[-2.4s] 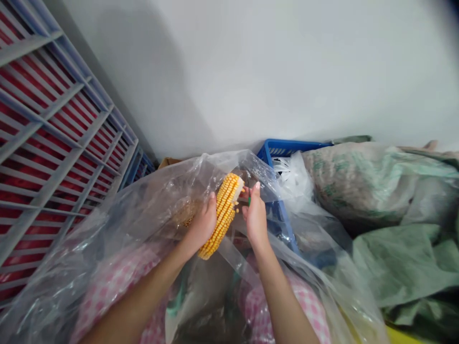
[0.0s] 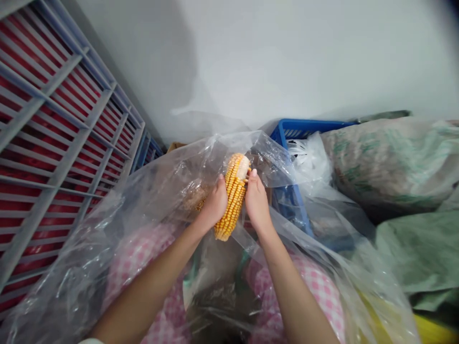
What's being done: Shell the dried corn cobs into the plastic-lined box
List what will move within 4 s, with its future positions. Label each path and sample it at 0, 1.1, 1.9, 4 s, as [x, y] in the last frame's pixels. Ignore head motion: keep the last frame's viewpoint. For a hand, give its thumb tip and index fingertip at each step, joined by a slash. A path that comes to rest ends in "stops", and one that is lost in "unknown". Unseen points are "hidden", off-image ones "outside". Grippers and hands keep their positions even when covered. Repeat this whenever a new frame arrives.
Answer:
small green-handled screwdriver: hidden hidden [275, 176] [265, 180]
left hand: [222, 175]/[231, 178] [222, 175]/[231, 182] [232, 179]/[248, 194] [227, 177]/[235, 180]
right hand: [257, 170]/[241, 171] [247, 176]/[239, 173] [259, 169]/[257, 164] [261, 176]/[258, 183]

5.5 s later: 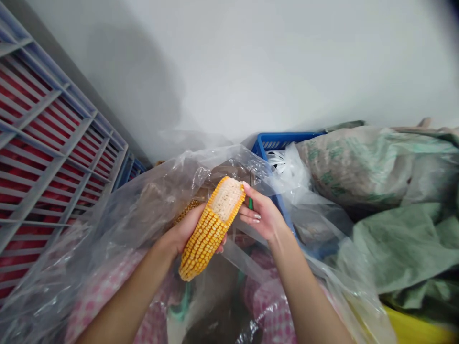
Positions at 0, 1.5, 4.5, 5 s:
yellow dried corn cob: [212, 227] [226, 211] [212, 217] [217, 214]
small green-handled screwdriver: [251, 199] [263, 185] hidden hidden
left hand: [216, 204]/[227, 228] [215, 194]/[228, 202] [194, 177]/[208, 181] [200, 188]/[206, 186]
right hand: [243, 185]/[238, 190] [249, 177]/[248, 179] [203, 232]/[210, 226] [211, 228]/[215, 224]

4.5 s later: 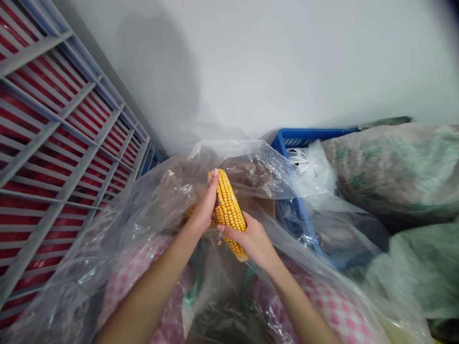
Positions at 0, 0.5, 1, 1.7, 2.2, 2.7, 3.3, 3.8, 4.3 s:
left hand: [214, 171]/[226, 176] [217, 182]/[223, 181] [207, 166]/[223, 179] [200, 166]/[225, 177] [200, 175]/[223, 176] [203, 177]/[223, 181] [212, 181]/[219, 183] [204, 174]/[223, 183] [206, 176]/[222, 186]
right hand: [221, 227]/[227, 222] [230, 224]/[231, 219] [222, 232]/[230, 229] [227, 230]/[242, 226] [227, 234]/[242, 228] [228, 236]/[241, 229] [230, 226]/[244, 225] [224, 226]/[238, 227] [221, 230]/[235, 230]

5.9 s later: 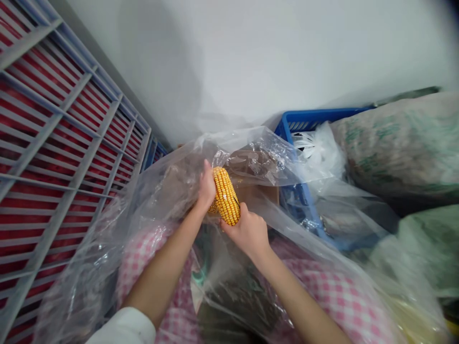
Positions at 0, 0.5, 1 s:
right hand: [223, 219]/[238, 216] [231, 213]/[246, 211] [230, 212]/[245, 211]

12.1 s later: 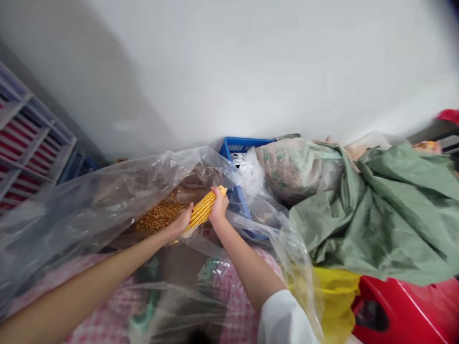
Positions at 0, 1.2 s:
yellow dried corn cob: [202, 210] [209, 197]
right hand: [215, 189]/[214, 190] [221, 175]/[222, 176]

